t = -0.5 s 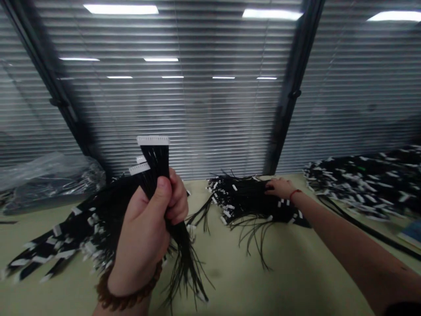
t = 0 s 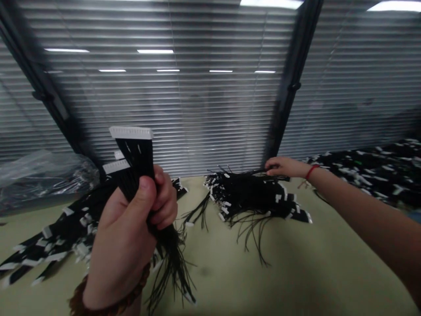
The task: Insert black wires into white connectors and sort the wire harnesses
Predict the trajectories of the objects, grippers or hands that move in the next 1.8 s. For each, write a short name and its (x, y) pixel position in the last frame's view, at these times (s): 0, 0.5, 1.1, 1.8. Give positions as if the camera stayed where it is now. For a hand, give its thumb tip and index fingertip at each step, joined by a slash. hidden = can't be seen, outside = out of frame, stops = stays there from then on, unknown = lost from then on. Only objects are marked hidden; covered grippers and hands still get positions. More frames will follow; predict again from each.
bundle of black wire harnesses with white connectors: (146, 193) (145, 200) (141, 202) (148, 202)
left hand: (156, 172)/(164, 184) (159, 177)/(168, 190) (154, 180)/(166, 193) (163, 183)/(173, 195)
right hand: (267, 176)/(264, 172) (288, 195)/(287, 193) (289, 184)/(289, 184) (287, 167)/(289, 167)

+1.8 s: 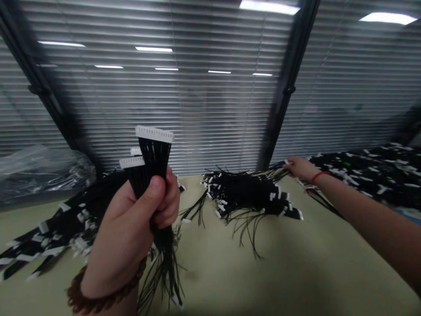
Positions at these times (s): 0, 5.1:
left hand: (168, 174)/(176, 186) (235, 217)/(229, 213)
right hand: (281, 167)/(284, 168) (281, 180)/(284, 179)

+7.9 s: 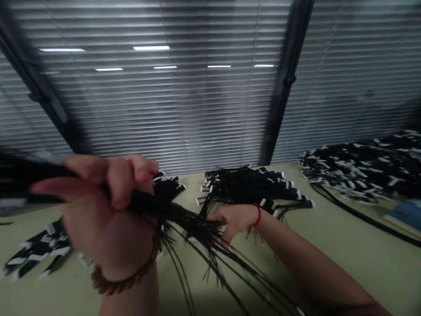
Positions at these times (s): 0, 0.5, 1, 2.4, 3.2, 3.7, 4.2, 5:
bundle of black wire harnesses with white connectors: hidden hidden (88, 190) (174, 195) (197, 195) (162, 182) (213, 196) (166, 191)
right hand: (217, 256)/(204, 238) (247, 197)/(248, 193) (278, 176)/(278, 172) (252, 165)/(249, 171) (244, 202)/(234, 198) (245, 186)/(241, 187) (269, 196)/(262, 192) (293, 219)/(291, 221)

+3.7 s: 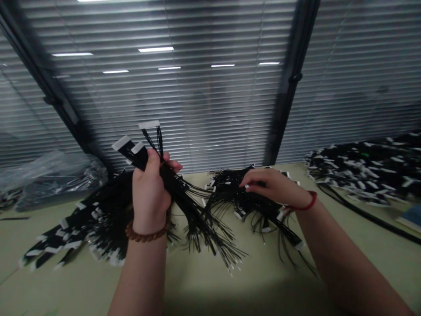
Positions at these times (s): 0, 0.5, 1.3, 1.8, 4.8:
bundle of black wire harnesses with white connectors: (168, 180) (217, 194) (172, 188) (205, 200) hidden
left hand: (154, 144)/(159, 156) (233, 185)/(240, 183) (190, 163)/(187, 179) (247, 202)/(236, 184) unknown
right hand: (249, 185)/(245, 186) (272, 194)/(266, 189) (299, 219)/(297, 221) (257, 164)/(258, 151) (264, 208)/(268, 205)

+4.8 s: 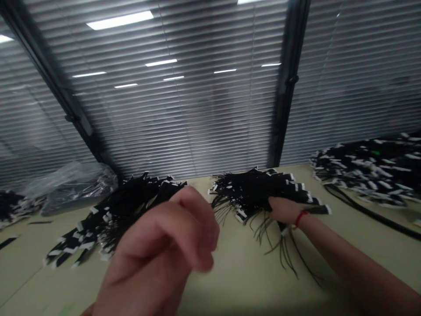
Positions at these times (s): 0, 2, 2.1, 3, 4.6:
bundle of black wire harnesses with white connectors: hidden (223, 185) (220, 188) (123, 199) (133, 191)
right hand: (265, 210)/(269, 208) (208, 186)/(205, 175) (202, 197)/(199, 183) (174, 271)/(180, 272) (294, 178)/(296, 178)

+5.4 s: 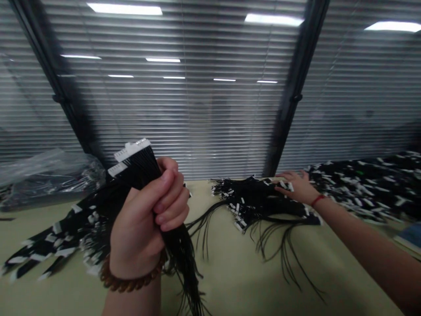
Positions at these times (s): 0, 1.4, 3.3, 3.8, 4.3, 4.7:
bundle of black wire harnesses with white connectors: (158, 197) (189, 200) (153, 174) (154, 206) (159, 205) (152, 190)
small bunch of black wire harnesses: (270, 187) (276, 100) hidden hidden hidden hidden
left hand: (175, 172)/(173, 177) (200, 166)/(207, 172) (162, 188)/(148, 195) (153, 216)/(151, 210) (156, 218)/(153, 211) (160, 194)/(154, 199)
right hand: (272, 188)/(272, 186) (238, 93)/(239, 109) (200, 234)/(192, 230) (218, 254)/(202, 234) (216, 262)/(201, 242) (203, 233)/(196, 226)

